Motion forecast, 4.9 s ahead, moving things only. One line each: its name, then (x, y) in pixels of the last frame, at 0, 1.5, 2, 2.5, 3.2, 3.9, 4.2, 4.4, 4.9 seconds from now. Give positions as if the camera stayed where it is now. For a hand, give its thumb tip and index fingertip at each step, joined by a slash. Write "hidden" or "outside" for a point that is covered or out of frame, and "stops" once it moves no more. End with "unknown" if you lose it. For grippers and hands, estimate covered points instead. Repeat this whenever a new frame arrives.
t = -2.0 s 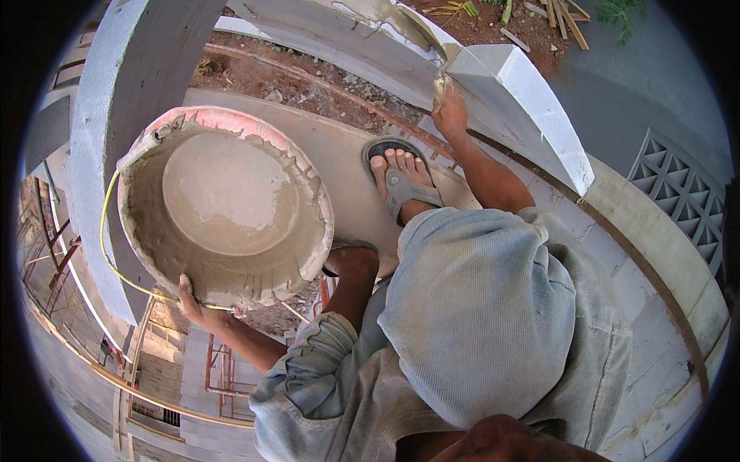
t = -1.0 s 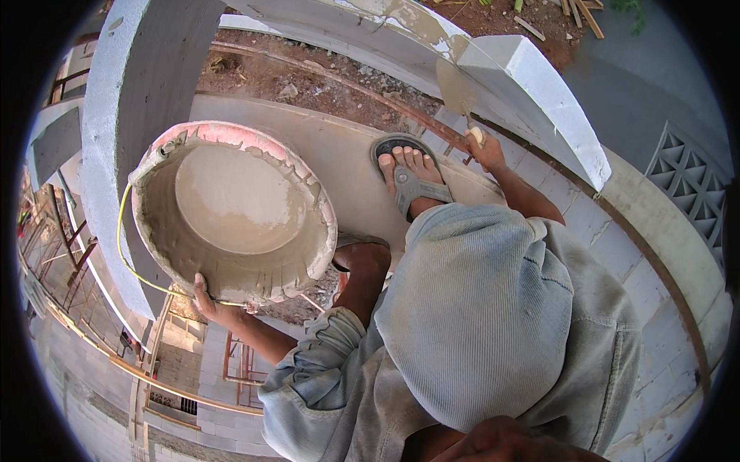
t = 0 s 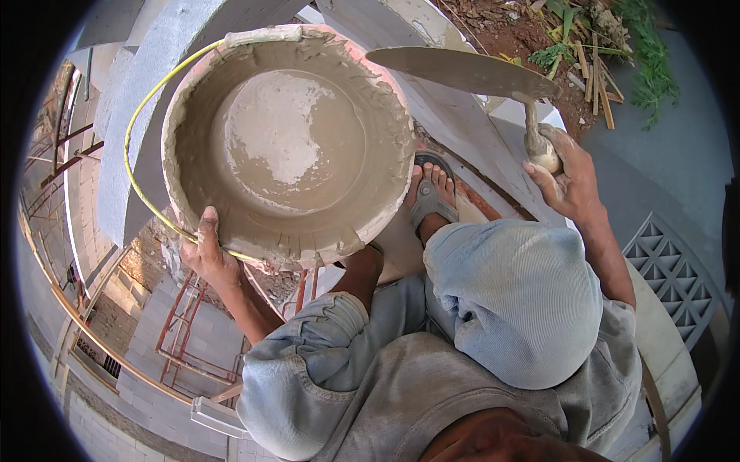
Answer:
pink mortar bucket with yellow handle: (288, 148) (287, 187) (281, 199) (279, 195) (278, 197) (273, 207) (277, 195) (279, 185) (295, 140)
trowel with wooden handle: (503, 85) outside outside outside outside (379, 36) (391, 11) (425, 66) (428, 64)
left hand: (215, 209)/(201, 196) (214, 235)/(207, 220) (209, 241)/(201, 228) (208, 239)/(201, 224) (208, 241)/(201, 223) (206, 246)/(198, 228) (206, 240)/(202, 221) (207, 230)/(206, 216) (225, 208)/(222, 183)
right hand: (526, 166)/(534, 130) (411, 23)/(423, 17) (389, 19)/(401, 5) (395, 16)/(408, 1) (387, 14)/(403, 9) (384, 65)/(394, 71) (389, 23)/(391, 44) (436, 97)/(442, 111) (509, 143)/(508, 93)

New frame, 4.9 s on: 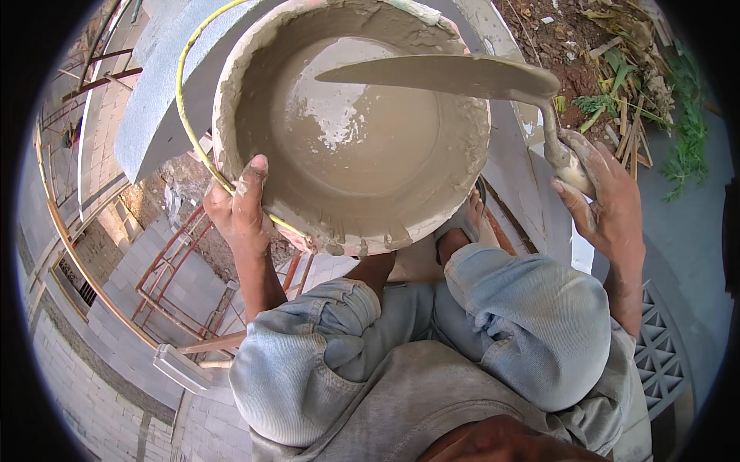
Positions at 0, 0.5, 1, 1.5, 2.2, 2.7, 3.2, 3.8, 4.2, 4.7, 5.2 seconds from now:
pink mortar bucket with yellow handle: (351, 121) (375, 126) (349, 123) (313, 150) (304, 186) (300, 186) stops
trowel with wooden handle: (503, 85) (442, 146) (438, 161) (492, 58) outside outside outside outside (496, 38) (476, 15) outside
left hand: (259, 172)/(264, 146) (294, 159)/(279, 138) (253, 170)/(252, 156) (232, 187)/(232, 171) (229, 217)/(225, 201) (231, 223)/(216, 199) (230, 219)/(228, 210) (227, 218)/(230, 208) (231, 218)/(228, 206) (225, 208)/(224, 191) (232, 220)/(226, 201)
right hand: (558, 183)/(569, 137) (512, 210)/(512, 174) (532, 228)/(514, 202) (517, 100)/(512, 99) outside (456, 12)/(466, 1) (463, 23)/(473, 16) outside (475, 65)/(478, 66) (461, 43)/(478, 36) outside

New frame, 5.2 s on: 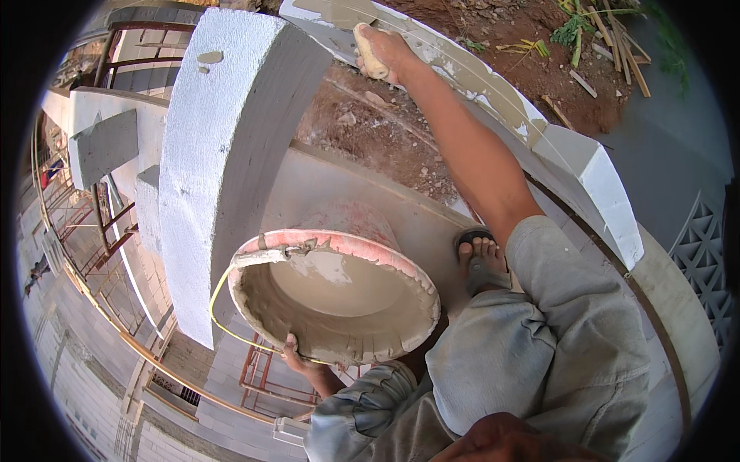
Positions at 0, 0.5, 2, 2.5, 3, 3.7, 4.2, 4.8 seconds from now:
pink mortar bucket with yellow handle: (334, 292) (328, 290) (320, 280) (317, 283) (317, 281) (316, 283) (322, 282) (336, 283)
trowel with wooden handle: (350, 17) (381, 17) (535, 113) (493, 78) (517, 145) (517, 188) (435, 108) (432, 100)
left hand: (296, 343)/(285, 329) (301, 343)/(289, 337) (284, 343)/(272, 318) (283, 338)/(270, 321) (286, 339)/(268, 320) (284, 343)/(268, 323) (287, 334)/(278, 323) (305, 337)/(290, 328)
right hand: (367, 28)/(363, 40) (399, 23)/(391, 36) (509, 147)/(524, 130) (475, 128)/(497, 108) (500, 185)/(502, 187) (518, 217)/(519, 223) (447, 153)/(459, 135) (439, 130)/(450, 119)

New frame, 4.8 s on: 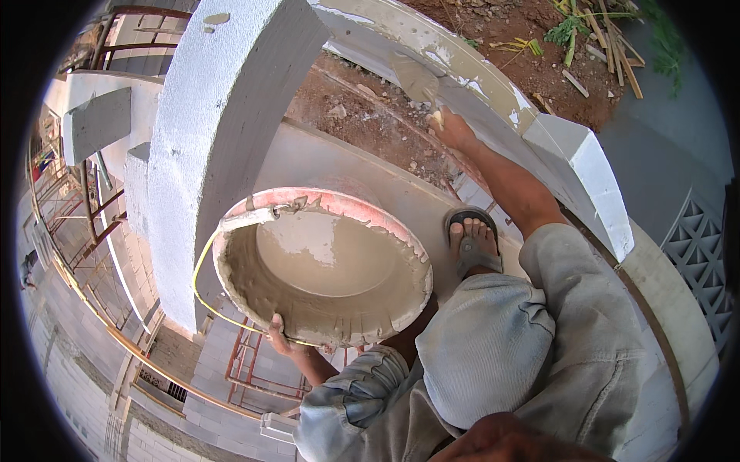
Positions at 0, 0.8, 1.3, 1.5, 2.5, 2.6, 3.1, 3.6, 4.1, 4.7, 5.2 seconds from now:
pink mortar bucket with yellow handle: (323, 266) (310, 286) (318, 300) (324, 296) (618, 358) (622, 361) (571, 345) (568, 345) (558, 347) stops
trowel with wooden handle: (421, 88) (331, 274) (370, 301) (381, 292) (599, 368) (596, 368) (537, 353) (536, 354) (539, 351) (532, 362) (530, 366)
large light grey concrete block: (220, 133) (220, 133) (220, 133) (220, 133) (220, 133) (220, 133) (220, 133) (220, 133) (220, 133) (207, 175) (218, 177)
left hand: (291, 323)/(276, 315) (195, 361)/(205, 333) (287, 461)/(315, 410) (252, 429)/(289, 376) outside outside (249, 370)/(256, 343) (529, 363)/(520, 332) (531, 351)/(516, 338) (231, 97)/(147, 50) (215, 187)/(116, 79)
right hand: (427, 117)/(439, 107) (414, 356)/(399, 303) (284, 399)/(312, 362) (302, 396)/(309, 367) (574, 439)/(558, 454) (588, 422)/(576, 439) (558, 392)/(555, 403) (563, 361)/(557, 352) (517, 371)/(521, 366) (509, 393)/(505, 395) (508, 393)/(502, 394)

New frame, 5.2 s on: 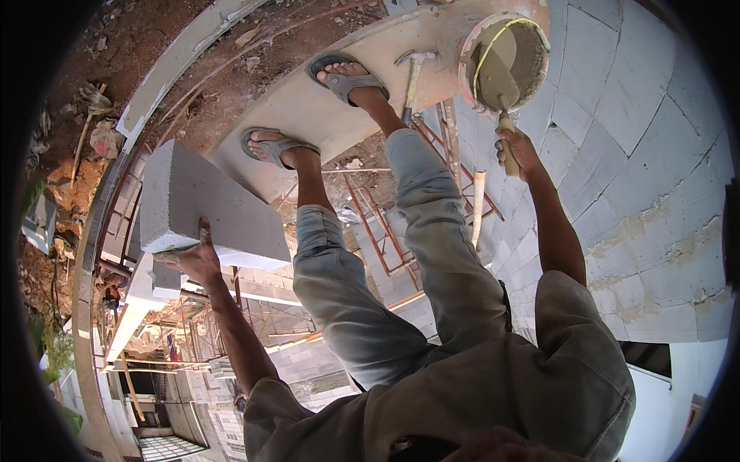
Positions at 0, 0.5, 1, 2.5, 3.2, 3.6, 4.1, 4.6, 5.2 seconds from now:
trowel with wooden handle: (501, 95) (502, 87) (507, 95) (336, 284) (451, 209) (493, 71) (504, 100) (354, 277) (324, 284)
large light grey concrete block: (206, 210) (178, 279) (286, 201) (268, 271) (286, 266) (291, 251) (291, 213) (278, 253) (260, 273)
left hand: (206, 215)/(152, 247) (215, 311)/(181, 315) (310, 268)/(259, 267) (268, 334)/(210, 332) (304, 347)/(223, 316) (316, 319)/(252, 303) (311, 288)/(253, 270) (278, 323)/(206, 313) (260, 338)/(196, 329)
right hand: (498, 131)/(500, 134) (495, 115)/(502, 115) (503, 128)/(495, 132) (411, 274)/(387, 260) (477, 249)/(475, 223) (483, 104)/(494, 101) (495, 151)/(494, 145) (449, 274)/(438, 267) (422, 289)/(400, 281)

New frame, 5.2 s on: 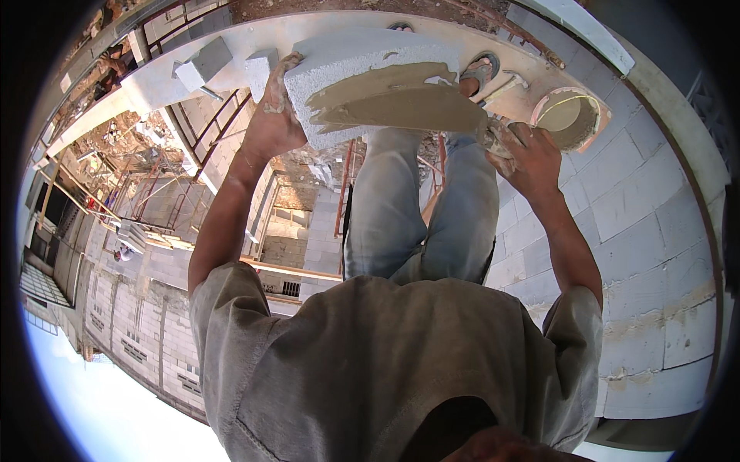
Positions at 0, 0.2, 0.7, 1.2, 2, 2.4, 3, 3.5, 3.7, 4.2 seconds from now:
trowel with wooden handle: (434, 113) (426, 100) (404, 108) (394, 128) (470, 33) (458, 56) (437, 52) (472, 117) (518, 105) (568, 143)
large light grey concrete block: (370, 83) (362, 78) (357, 84) (383, 73) (367, 87) (346, 52) (331, 45) (340, 68) (334, 84) (411, 91)
left hand: (320, 123)/(296, 60) (325, 139)/(288, 60) (327, 138)/(289, 77) (342, 121)/(306, 76) (340, 126)/(298, 84) (339, 117)/(314, 84) (330, 111)/(297, 83) (335, 130)/(316, 106) (330, 139)/(318, 117) (385, 142)/(350, 83)
right hand: (490, 161)/(498, 134) (489, 155)/(497, 126) (472, 148)/(473, 124) (446, 191)/(454, 159) (482, 136)/(498, 110) (485, 117)/(452, 128) (469, 116)/(461, 153) (492, 192)/(499, 191) (516, 165)/(516, 170) (558, 159)/(554, 161)

